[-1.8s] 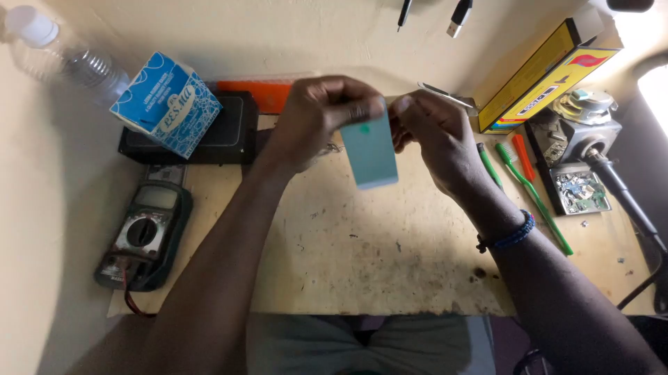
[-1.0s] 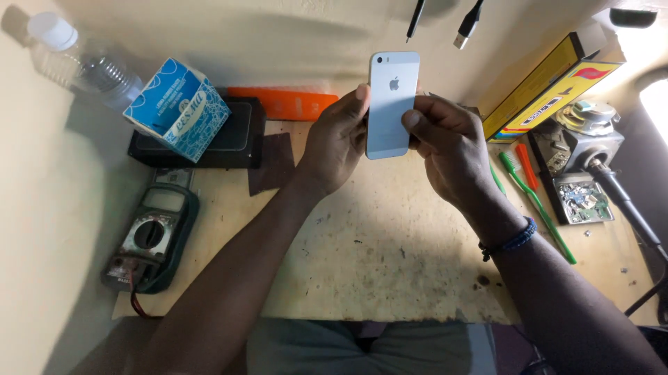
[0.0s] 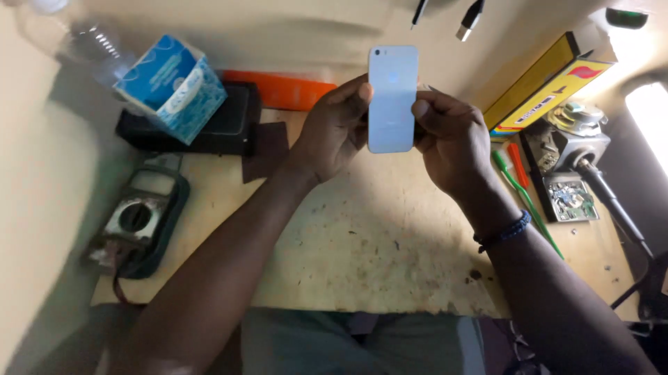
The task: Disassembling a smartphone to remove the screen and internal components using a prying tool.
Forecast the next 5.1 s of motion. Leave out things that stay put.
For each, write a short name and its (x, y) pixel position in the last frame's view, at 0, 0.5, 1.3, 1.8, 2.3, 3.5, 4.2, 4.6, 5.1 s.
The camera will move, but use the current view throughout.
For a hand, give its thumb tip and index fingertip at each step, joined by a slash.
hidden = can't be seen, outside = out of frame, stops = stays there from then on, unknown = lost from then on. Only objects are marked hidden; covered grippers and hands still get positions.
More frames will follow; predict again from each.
silver iPhone with black screen: (392, 99) (395, 101) (416, 107) (421, 115) (419, 115) (410, 106) (388, 109) (391, 109) (382, 106)
left hand: (373, 84)/(392, 77) (370, 90)/(388, 72) (385, 104)/(408, 77) (392, 107)/(422, 82) (389, 107)/(418, 86) (377, 101)/(400, 77) (385, 87)/(392, 59) (367, 65)/(426, 76) (356, 57)/(414, 68)
right hand: (412, 102)/(400, 95) (419, 106)/(407, 104) (444, 110)/(428, 110) (450, 119)/(437, 121) (448, 119)/(435, 121) (441, 115)/(428, 114) (385, 135)/(397, 104) (402, 115)/(415, 105) (410, 111)/(409, 100)

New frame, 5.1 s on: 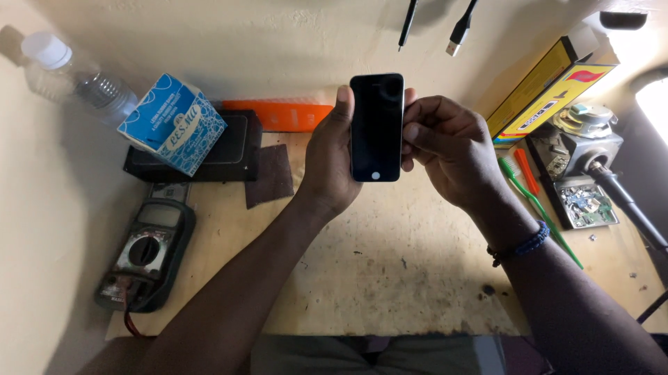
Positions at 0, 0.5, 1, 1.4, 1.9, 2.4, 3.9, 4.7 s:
silver iPhone with black screen: (376, 127) (371, 131) (351, 115) (333, 104) (368, 129) (373, 133) (395, 148) (371, 138)
left hand: (343, 85)/(403, 91) (338, 88)/(390, 90) (314, 76)/(365, 71) (290, 68)/(348, 65) (339, 85)/(387, 91) (346, 88)/(390, 93) (409, 139)/(402, 120) (374, 113)/(367, 108)
right hand: (405, 129)/(403, 118) (488, 86)/(478, 86) (551, 61)/(535, 67) (493, 99)/(486, 108) (463, 127)/(469, 135) (453, 137)/(444, 136) (455, 112)/(459, 99) (421, 125)/(422, 111)

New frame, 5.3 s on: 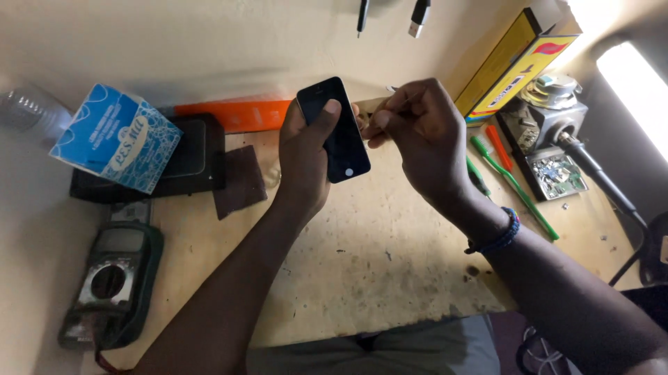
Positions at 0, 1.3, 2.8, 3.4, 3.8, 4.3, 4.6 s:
left hand: (337, 104)/(335, 98) (328, 98)/(328, 96) (358, 122)/(326, 111) (359, 117)/(328, 109) (356, 116)/(325, 106) (355, 119)/(320, 102) (367, 123)/(334, 111)
right hand: (379, 114)/(394, 111) (368, 130)/(371, 142) (374, 129)/(383, 121) (363, 132)/(368, 124) (365, 132)/(370, 122) (385, 142)/(372, 138) (382, 168)/(376, 154)

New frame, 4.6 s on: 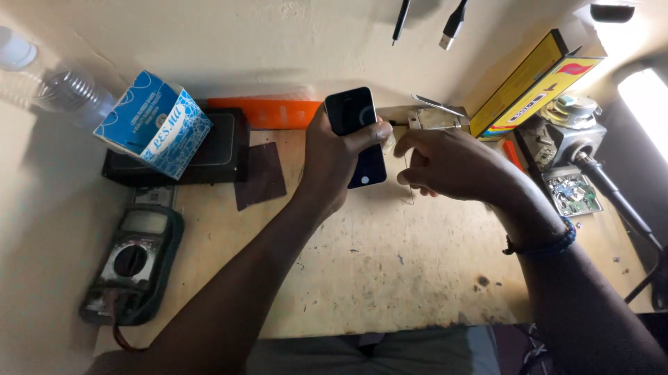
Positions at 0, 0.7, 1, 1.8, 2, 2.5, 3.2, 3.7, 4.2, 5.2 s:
silver iPhone with black screen: (357, 138) (365, 141) (388, 157) (404, 170) (405, 170) (397, 162) (347, 126) (345, 128) (347, 129) (353, 135)
orange plastic prying tool: (512, 155) hidden hidden (499, 166) (495, 171) (479, 134) (410, 127) (405, 135) (406, 136) (406, 141)
green toothbrush: (528, 195) (528, 195) (528, 195) (528, 197) (523, 204) (520, 211) stops
left hand: (392, 128)/(361, 114) (395, 134)/(370, 111) (419, 154)/(392, 130) (438, 169)/(415, 143) (439, 171)/(415, 145) (435, 160)/(411, 137) (373, 106)/(357, 102) (338, 85)/(344, 99) (321, 84)/(349, 104) (328, 90)/(355, 107)
right hand: (402, 173)/(396, 160) (509, 142)/(511, 139) (516, 142)/(527, 142) (507, 157)/(513, 159) (500, 158)/(504, 162) (479, 148)/(483, 148) (392, 147)/(403, 120) (389, 147)/(400, 131) stops

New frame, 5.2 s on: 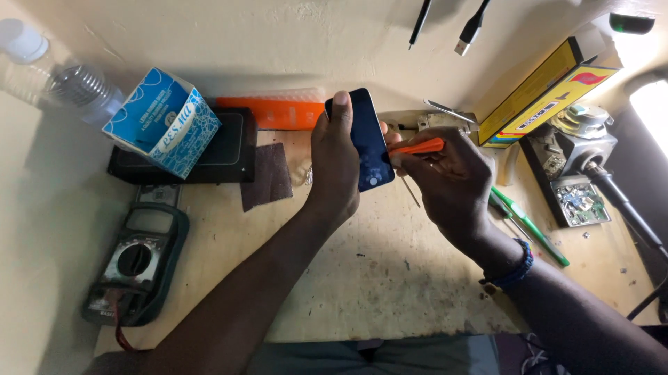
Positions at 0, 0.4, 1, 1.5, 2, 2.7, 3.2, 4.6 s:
silver iPhone with black screen: (362, 140) (365, 144) (360, 138) (364, 141) (359, 139) (354, 136) (351, 131) (357, 136)
orange plastic prying tool: (417, 148) (448, 152) (432, 142) (439, 140) (434, 143) (424, 148) (416, 158) (416, 158)
left hand: (338, 94)/(365, 111) (340, 96)/(359, 117) (337, 88)/(364, 110) (347, 91)/(370, 109) (386, 101)/(369, 112) (385, 110)/(361, 109) (380, 108)/(359, 103) (395, 115)/(370, 112)
right hand: (400, 152)/(411, 139) (396, 156)/(412, 146) (397, 155)/(408, 141) (399, 148)/(412, 136) (390, 160)/(397, 151) (410, 177)/(415, 148) (420, 176)/(416, 150) (420, 195)/(415, 185)

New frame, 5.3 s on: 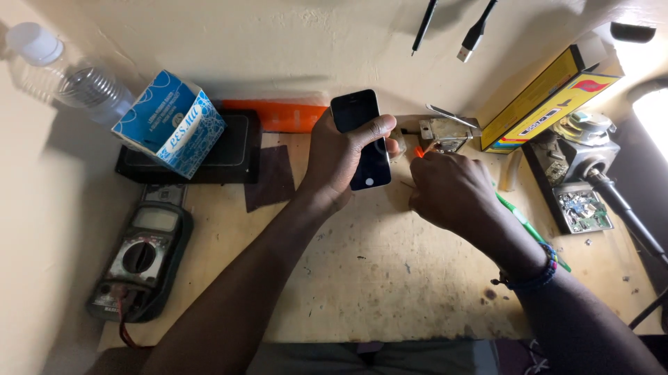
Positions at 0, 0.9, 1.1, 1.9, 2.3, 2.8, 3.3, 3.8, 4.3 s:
silver iPhone with black screen: (362, 140) (381, 135) (384, 137) (368, 147) stops
left hand: (399, 119)/(376, 116) (380, 129)/(371, 82) (377, 116)/(369, 83) (333, 99)/(354, 120) (331, 99)/(352, 118) (331, 95)/(354, 115) (329, 96)/(350, 115) (324, 100)/(360, 122) (325, 99)/(350, 119)
right hand: (419, 191)/(422, 185) (412, 173)/(417, 179) (418, 166)/(431, 175) (418, 155)/(418, 161) (416, 161)/(414, 166) (411, 165)/(415, 168) (408, 176)/(414, 187) (408, 189)/(412, 203) (403, 169)/(419, 171)

